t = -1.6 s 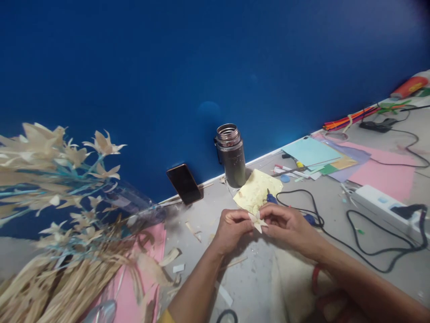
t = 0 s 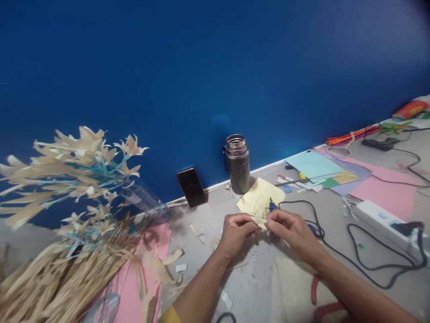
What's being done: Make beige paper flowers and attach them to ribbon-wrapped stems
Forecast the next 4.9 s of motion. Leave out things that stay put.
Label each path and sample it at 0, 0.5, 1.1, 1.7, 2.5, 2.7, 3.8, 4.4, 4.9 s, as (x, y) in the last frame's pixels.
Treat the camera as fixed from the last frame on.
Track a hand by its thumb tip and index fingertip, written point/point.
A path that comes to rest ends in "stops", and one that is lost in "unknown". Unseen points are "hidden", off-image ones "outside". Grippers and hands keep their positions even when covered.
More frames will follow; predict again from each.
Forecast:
left hand: (259, 225)/(259, 226) (257, 219)/(258, 217) (255, 219)/(259, 222) (252, 213)/(249, 217) (257, 225)/(253, 224) (262, 229)/(257, 228) (260, 228)/(256, 228) (262, 228)/(257, 228) (257, 226)/(254, 224)
right hand: (266, 221)/(269, 230) (267, 217)/(273, 227) (266, 217)/(271, 226) (262, 220)/(266, 230) (265, 220)/(265, 229) (265, 222)/(268, 232) (263, 225)/(265, 234) (263, 225)/(264, 238) (266, 220)/(266, 228)

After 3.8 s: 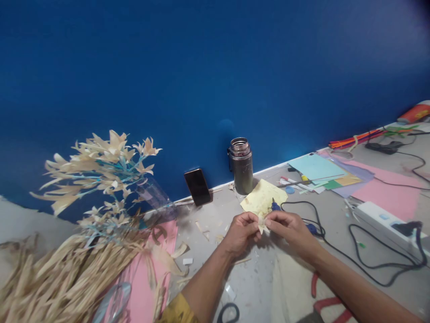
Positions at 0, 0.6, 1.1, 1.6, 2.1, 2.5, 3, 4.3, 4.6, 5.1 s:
beige paper flower: (262, 223) (262, 222) (260, 219) (263, 221) (264, 221) (263, 221) (238, 219) (225, 272) (228, 268) (221, 248)
left hand: (262, 223)/(258, 225) (263, 223)/(259, 224) (259, 221)/(256, 220) (261, 221)/(256, 219) (260, 222)/(256, 219) (260, 222)/(256, 220) (245, 228)/(239, 226) (231, 289)/(224, 280) (228, 289)/(225, 277) (220, 251)/(219, 245)
right hand: (264, 220)/(266, 229) (264, 220)/(265, 232) (267, 216)/(268, 224) (267, 217)/(272, 228) (265, 219)/(272, 230) (266, 218)/(273, 230) (265, 223)/(269, 232) (265, 236)/(268, 242) (265, 238)/(268, 242) (266, 236)/(267, 238)

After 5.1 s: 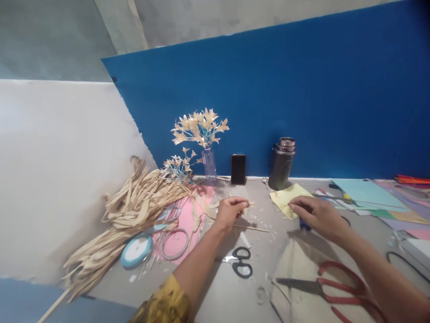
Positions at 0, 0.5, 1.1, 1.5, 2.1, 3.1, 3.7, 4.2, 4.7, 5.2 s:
beige paper flower: (249, 205) (260, 196) stops
small beige paper strip: hidden hidden (246, 208) (243, 205) (258, 206) (285, 202) (280, 203) (278, 208) stops
left hand: (250, 204)/(249, 202) (252, 187)/(249, 185) (252, 197)/(250, 193) (249, 197)/(246, 193) (262, 204)/(256, 200) (268, 222)/(274, 218) (277, 209)/(272, 207) (271, 209)/(275, 212) (270, 198)/(272, 209) (280, 205)/(274, 212)
right hand: (291, 206)/(290, 211) (289, 207)/(287, 212) (287, 209)/(285, 215) (285, 210)/(284, 216) (283, 210)/(278, 211) (287, 198)/(284, 207) (282, 201)/(281, 212) (287, 201)/(280, 210) (283, 206)/(282, 213) (284, 205)/(280, 208)

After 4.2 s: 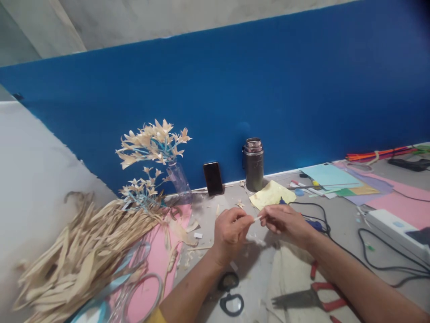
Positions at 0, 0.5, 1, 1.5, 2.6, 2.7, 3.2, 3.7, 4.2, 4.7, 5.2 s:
blue hot glue gun: (302, 220) (302, 220) (302, 220) (302, 220) (302, 220) (302, 220) (302, 220) (302, 220) (302, 220) (289, 208) (301, 183)
small beige paper strip: (257, 218) (256, 218) (257, 218) (261, 229) (262, 231) (260, 228) (258, 220) (257, 225) (256, 216) (253, 196) (259, 195)
left hand: (251, 221)/(255, 223) (247, 209)/(252, 219) (257, 216)/(253, 224) (265, 228)/(261, 235) (266, 230)/(258, 237) (258, 219)/(253, 233) (259, 221)/(255, 223) (260, 233)/(260, 235) (258, 215)/(253, 219) (256, 196)/(251, 198) (260, 195)/(258, 196)
right hand: (264, 208)/(259, 219) (261, 214)/(262, 222) (262, 214)/(259, 216) (263, 229)/(269, 237) (263, 232)/(266, 227) (261, 227)/(265, 225) (258, 218)/(262, 219) (254, 225)/(258, 224) (281, 206)/(280, 207) (299, 223)/(293, 218) (307, 195)/(297, 198)

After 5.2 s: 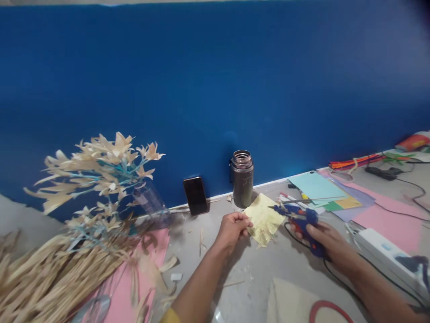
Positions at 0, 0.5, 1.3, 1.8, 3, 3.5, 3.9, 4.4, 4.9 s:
blue hot glue gun: (302, 218) (288, 230) (287, 232) (286, 234) (285, 238) (283, 250) stops
small beige paper strip: (250, 221) (257, 224) (257, 225) (256, 226) (255, 222) (271, 243) (277, 240) (284, 233) (274, 240)
left hand: (252, 222)/(249, 221) (257, 225)/(252, 225) (257, 226)/(253, 226) (256, 226)/(253, 227) (258, 225)/(251, 222) (273, 238)/(262, 234) (278, 246)/(272, 241) (222, 231)/(227, 232) (235, 234)/(230, 232)
right hand: (305, 226)/(292, 224) (291, 236)/(285, 249) (291, 238)/(285, 249) (290, 239)/(285, 252) (285, 243)/(284, 241) (275, 236)/(272, 240) (277, 238)/(277, 243) (285, 232)/(286, 237) (276, 242)/(278, 237)

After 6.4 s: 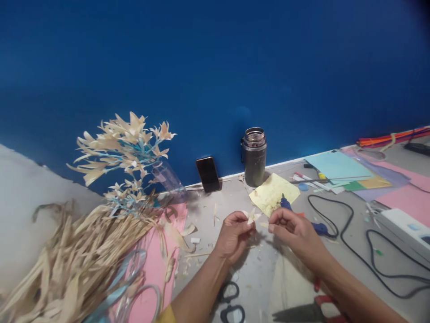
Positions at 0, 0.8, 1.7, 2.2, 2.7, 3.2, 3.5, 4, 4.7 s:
beige paper flower: (253, 217) (260, 218) (259, 219) (256, 216) (259, 219) (260, 220) (262, 222) (263, 222) (255, 219)
left hand: (255, 225)/(245, 222) (262, 224)/(253, 219) (258, 223)/(256, 222) (257, 222)/(253, 222) (261, 226)/(257, 224) (264, 229)/(258, 226) (266, 229)/(258, 224) (267, 230)/(261, 226) (257, 225)/(260, 226)
right hand: (268, 225)/(272, 227) (267, 224)/(270, 223) (265, 223)/(269, 222) (267, 224)/(263, 223) (268, 221)/(265, 224) (268, 221)/(266, 226) (270, 220)/(266, 224) (272, 221)/(269, 225) (275, 222)/(271, 220)

